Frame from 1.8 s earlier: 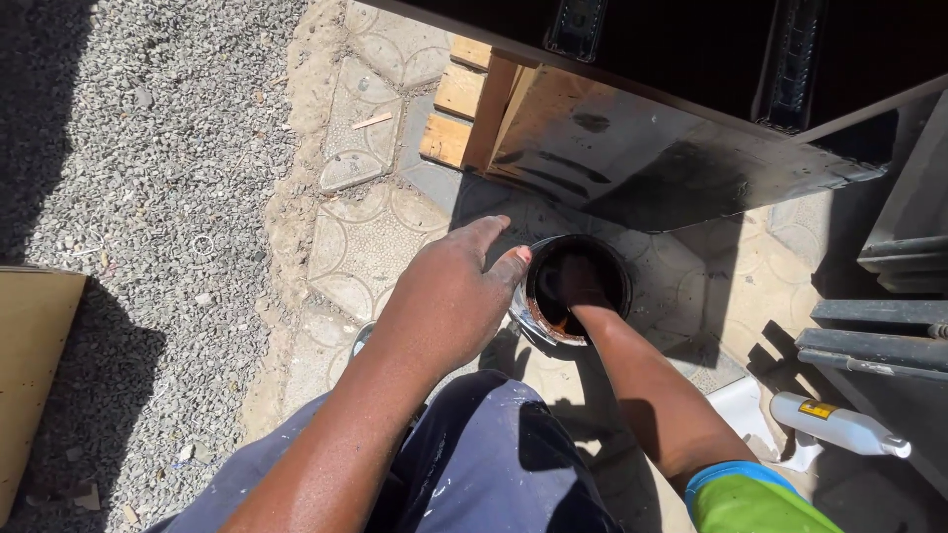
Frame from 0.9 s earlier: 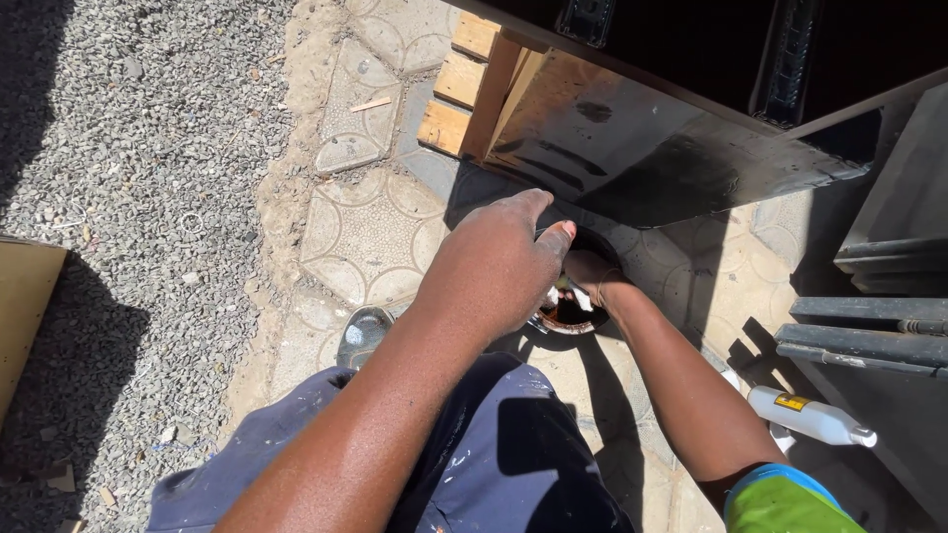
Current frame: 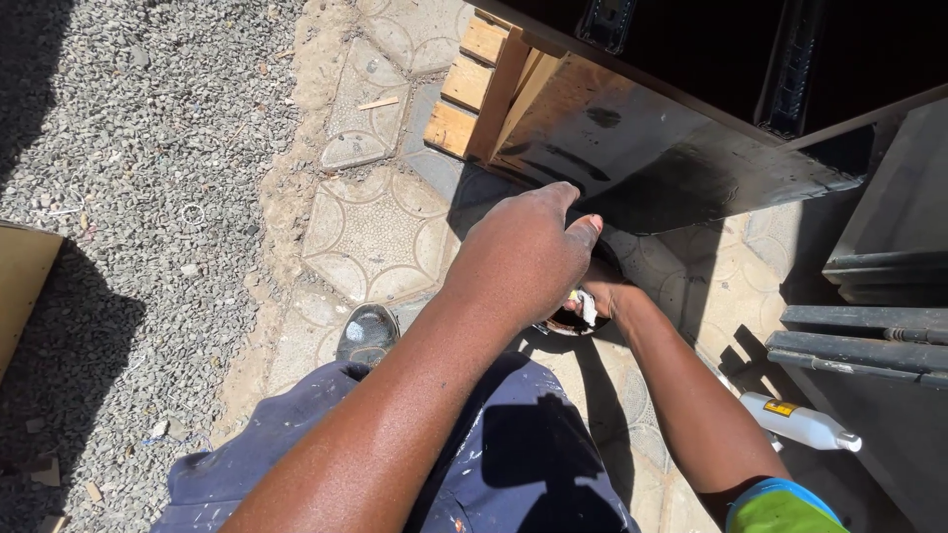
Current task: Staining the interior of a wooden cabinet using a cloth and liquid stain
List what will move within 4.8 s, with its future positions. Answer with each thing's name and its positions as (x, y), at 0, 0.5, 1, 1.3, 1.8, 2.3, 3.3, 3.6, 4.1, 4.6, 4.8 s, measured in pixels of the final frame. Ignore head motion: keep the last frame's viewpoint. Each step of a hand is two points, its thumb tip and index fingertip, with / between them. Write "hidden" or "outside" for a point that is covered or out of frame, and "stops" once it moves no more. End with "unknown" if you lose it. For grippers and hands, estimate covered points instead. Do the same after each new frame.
stain-soaked white cloth pad: (582, 303) (573, 309) (588, 301) (574, 311) hidden hidden (572, 293) (559, 295) (572, 290) (557, 290) (556, 293)
left hand: (579, 222)/(569, 190) (573, 213)/(562, 183) (570, 209)/(558, 180) (572, 206)/(560, 180) (573, 199)/(561, 175) (547, 199)/(539, 177) (555, 207)/(544, 184) (547, 206)/(535, 183) (545, 202)/(536, 180) (539, 204)/(530, 183) (537, 203)/(528, 183)
right hand: (566, 280)/(561, 292) (565, 274)/(562, 285) (574, 278)/(570, 286) (562, 299)/(553, 297) (577, 278)/(571, 277) (570, 274)/(568, 271) (559, 263)/(560, 265) (534, 256)/(541, 260) (563, 272)/(574, 273) (555, 283)/(549, 300) (556, 279)/(554, 286)

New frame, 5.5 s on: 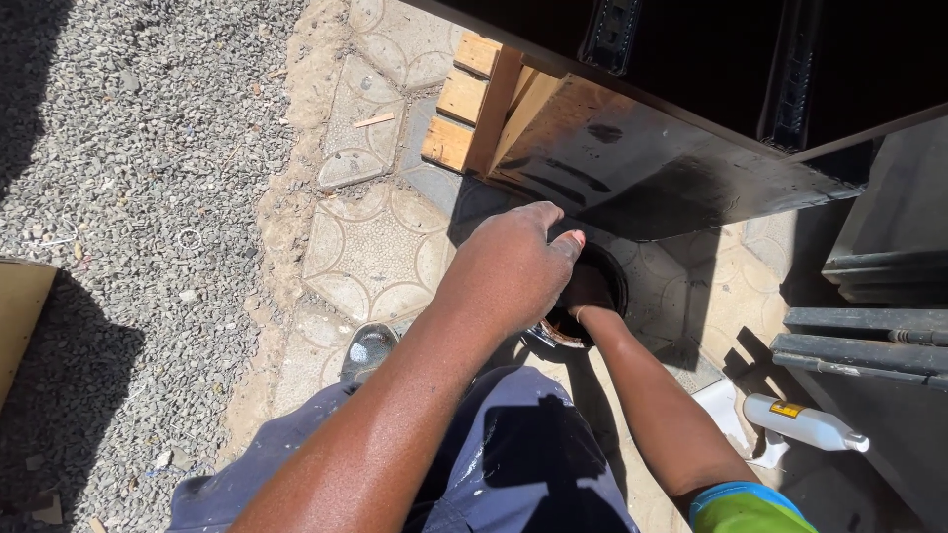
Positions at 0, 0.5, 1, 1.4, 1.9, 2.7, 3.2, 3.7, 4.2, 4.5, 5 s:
stain-soaked white cloth pad: hidden hidden (571, 309) (568, 303) (602, 266) outside outside outside outside (428, 86) outside
left hand: (562, 232)/(553, 208) (564, 226)/(553, 205) (566, 228)/(551, 205) (559, 233)/(547, 208) (512, 166)/(514, 161) (439, 23)/(441, 12) (434, 35)/outside (432, 57)/(450, 27) outside outside (530, 53)/(527, 42)
right hand: (554, 288)/(553, 295) (551, 281)/(553, 284) (568, 288)/(570, 292) (569, 279)/(570, 281) (618, 234)/(613, 233) outside outside outside outside (431, 57)/(407, 68) outside

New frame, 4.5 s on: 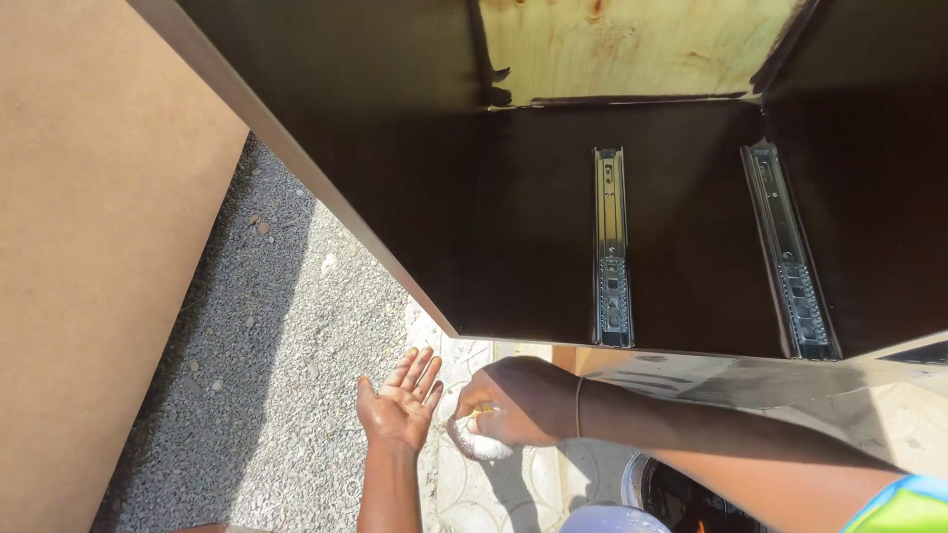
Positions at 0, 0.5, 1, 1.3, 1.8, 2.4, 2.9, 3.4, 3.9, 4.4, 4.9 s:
stain-soaked white cloth pad: (478, 435) (478, 281) (497, 135) (477, 388) (520, 118) (487, 481) (646, 487) (456, 362) (525, 461) (698, 508) (680, 489)
left hand: (357, 378)/(417, 350) (548, 368)/(550, 340) (549, 393)/(545, 332) (570, 402)/(542, 331) (579, 395)/(539, 332) (418, 461)/(416, 469) (551, 477)/(549, 445) (407, 437)/(422, 440) (436, 464)/(452, 457) (613, 473)/(614, 481) (621, 465)/(620, 472)
right hand: (475, 424)/(465, 421) (487, 291)/(480, 296) (498, 134)/(497, 132) (472, 377)/(472, 376) (518, 121)/(519, 113) (483, 474)/(485, 463) (637, 479)/(639, 465) (465, 380)/(443, 370) (526, 466)/(527, 447) (689, 509)/(687, 499) (676, 478)/(684, 482)

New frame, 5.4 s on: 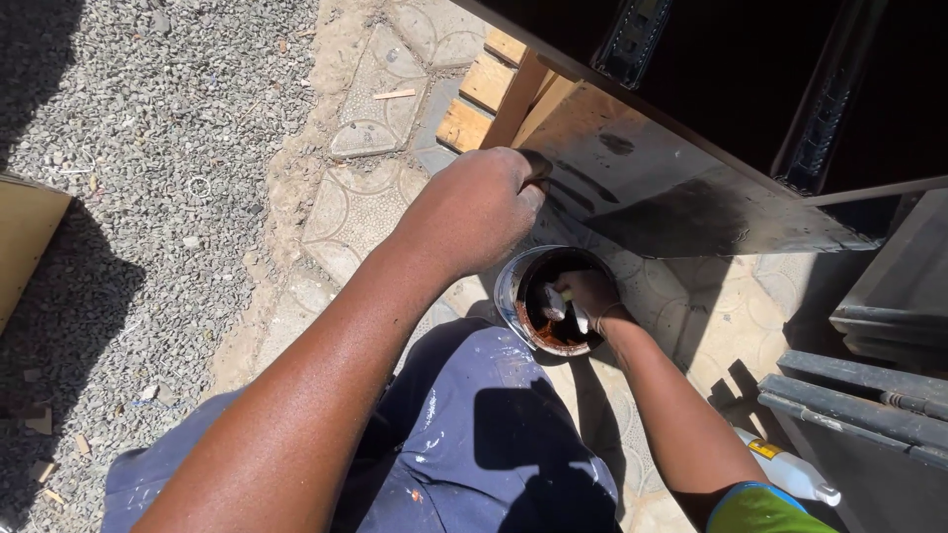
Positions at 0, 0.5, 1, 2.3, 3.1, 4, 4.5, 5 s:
stain-soaked white cloth pad: (560, 303) (557, 323) (568, 313) outside (585, 3) outside outside outside
left hand: (536, 179)/(530, 192) (534, 188)/(523, 195) (516, 175)/(512, 180) (447, 81)/(457, 105) outside/(429, 31) outside/(387, 21) (362, 15)/(374, 35) (399, 10)/(409, 25)
right hand: (556, 284)/(556, 289) (550, 306)/(551, 310) (559, 292)/(557, 291) outside outside (538, 1)/outside outside outside

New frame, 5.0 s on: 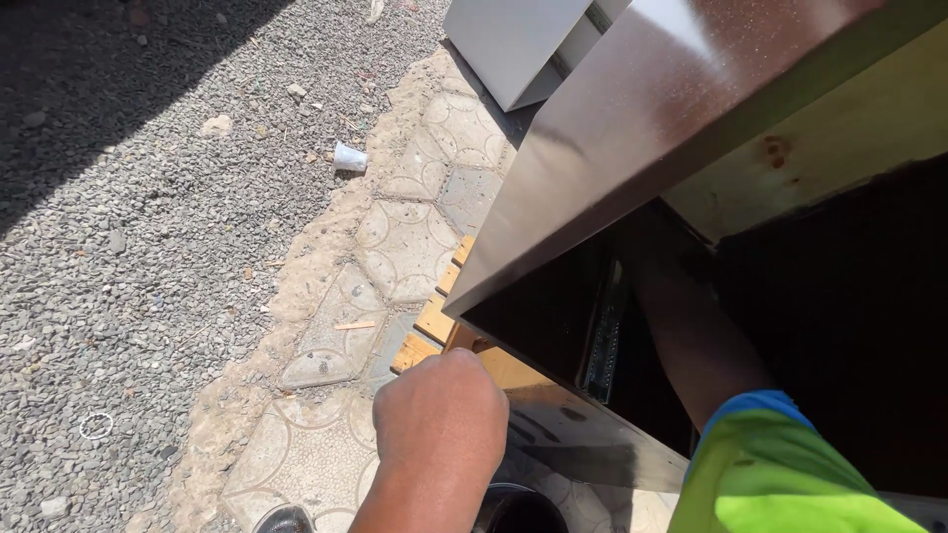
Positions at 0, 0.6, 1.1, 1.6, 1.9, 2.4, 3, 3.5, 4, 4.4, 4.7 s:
stain-soaked white cloth pad: (549, 311) (501, 407) (499, 392) (497, 380) (497, 452) (587, 425) (458, 339) (576, 522) (542, 528) (519, 532) outside
left hand: (465, 397)/(464, 398) (453, 364)/(447, 371) (473, 377)/(472, 381) (430, 376)/(409, 384) (439, 410)/(416, 426) (489, 444)/(461, 461) (463, 422)/(437, 435) (525, 469)/(506, 458) outside/(591, 532) outside/(568, 531) (577, 530)/(560, 521)
right hand: (625, 202)/(628, 209) (522, 419)/(499, 401) (540, 266)/(537, 261) (496, 369)/(503, 364) (489, 482)/(502, 458) (577, 426)/(583, 424) (448, 372)/(454, 358) (576, 527)/(583, 510) outside outside/(502, 531) (508, 531)/outside

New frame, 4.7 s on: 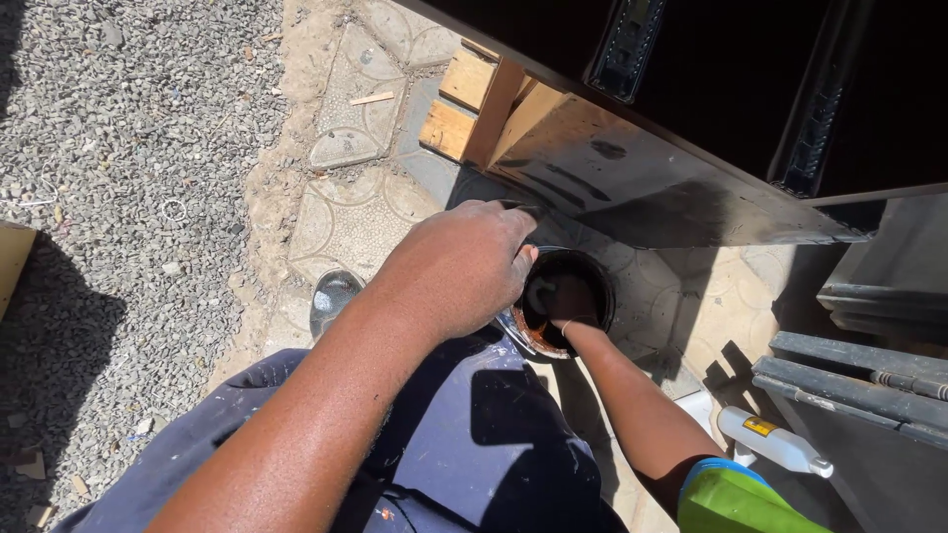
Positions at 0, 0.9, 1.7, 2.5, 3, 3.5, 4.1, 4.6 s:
stain-soaked white cloth pad: (542, 293) (562, 311) (591, 291) (569, 264) (560, 265) (585, 280) (585, 278) (631, 276)
open can of dark stain: (558, 302) (558, 302) (588, 276) (582, 274) (582, 274) (579, 269) (583, 270) (589, 275)
left hand: (528, 245)/(521, 243) (518, 249)/(506, 262) (539, 239)/(542, 232) (527, 248)/(526, 257) (527, 246)/(526, 253) (530, 242)/(528, 254) (534, 247)/(521, 245) (533, 219)/(533, 223)
right hand: (540, 290)/(539, 293) (561, 295)/(560, 302) (595, 282)/(598, 275) (568, 261)/(573, 255) (574, 262)/(577, 268) (585, 268)/(579, 265) (580, 270)/(580, 276) (633, 263)/(614, 264)

